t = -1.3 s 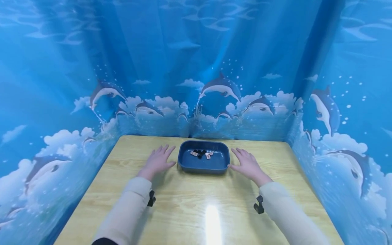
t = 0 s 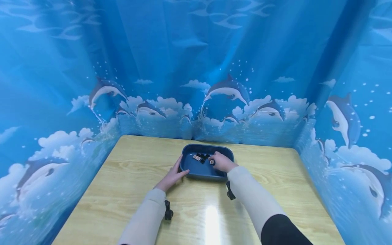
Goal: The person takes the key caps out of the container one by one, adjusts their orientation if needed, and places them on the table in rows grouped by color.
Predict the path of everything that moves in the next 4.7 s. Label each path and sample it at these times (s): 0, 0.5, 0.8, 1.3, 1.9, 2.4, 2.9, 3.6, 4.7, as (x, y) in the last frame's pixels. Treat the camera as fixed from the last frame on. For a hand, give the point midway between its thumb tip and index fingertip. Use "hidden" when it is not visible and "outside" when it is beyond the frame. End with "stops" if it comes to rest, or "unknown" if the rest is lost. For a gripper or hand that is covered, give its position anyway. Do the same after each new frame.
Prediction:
pale pink key cap: (212, 162) (212, 163) (212, 163) (213, 167) (214, 172) (209, 183) (203, 193) (197, 192) (198, 192)
right hand: (210, 164) (211, 166) (209, 167) (211, 167) (211, 172) (207, 185) (200, 193) (195, 192) (201, 189)

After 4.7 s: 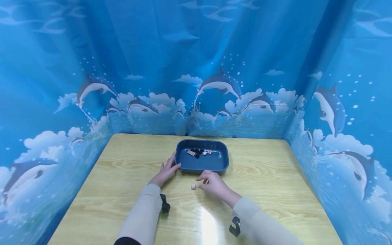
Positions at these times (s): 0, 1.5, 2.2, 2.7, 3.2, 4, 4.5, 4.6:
pale pink key cap: (205, 153) (205, 153) (204, 154) (207, 153) (208, 157) (207, 169) (203, 182) (203, 185)
right hand: (197, 184) (204, 155) (205, 156) (205, 154) (206, 158) (204, 171) (202, 183) (200, 185)

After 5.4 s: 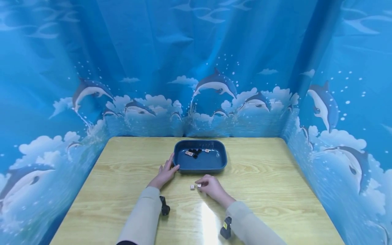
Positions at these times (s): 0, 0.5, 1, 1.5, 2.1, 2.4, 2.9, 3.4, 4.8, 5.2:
right hand: (196, 186) (196, 188) (196, 189) (195, 189) (195, 188) (194, 188) (194, 189) (196, 188) (205, 156) (205, 156)

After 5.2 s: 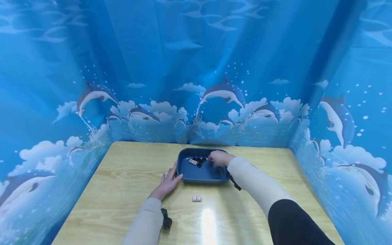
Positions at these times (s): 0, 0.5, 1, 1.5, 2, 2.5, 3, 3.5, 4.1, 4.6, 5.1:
pale pink key cap: (212, 160) (213, 161) (217, 166) (216, 170) (216, 177) (215, 188) (208, 196) (204, 199) stops
right hand: (210, 165) (212, 167) (216, 169) (214, 172) (215, 178) (212, 190) (206, 198) stops

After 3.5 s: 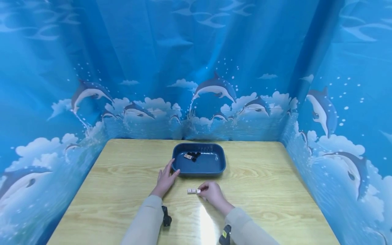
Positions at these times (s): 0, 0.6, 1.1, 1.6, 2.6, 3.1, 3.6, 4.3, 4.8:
pale pink key cap: (189, 157) (189, 157) (189, 157) (189, 157) (189, 157) (189, 157) (188, 157) (193, 158) (199, 160)
right hand: (197, 193) (197, 193) (197, 193) (199, 191) (193, 167) (191, 159) (188, 160) (193, 162) (199, 162)

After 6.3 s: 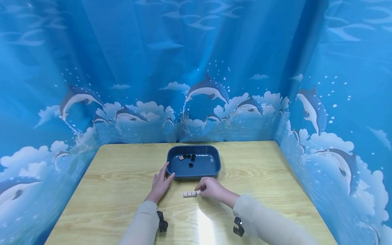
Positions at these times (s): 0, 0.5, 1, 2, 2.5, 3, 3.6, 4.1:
right hand: (198, 193) (197, 194) (197, 195) (197, 195) (197, 194) (198, 194) (199, 189) (194, 172)

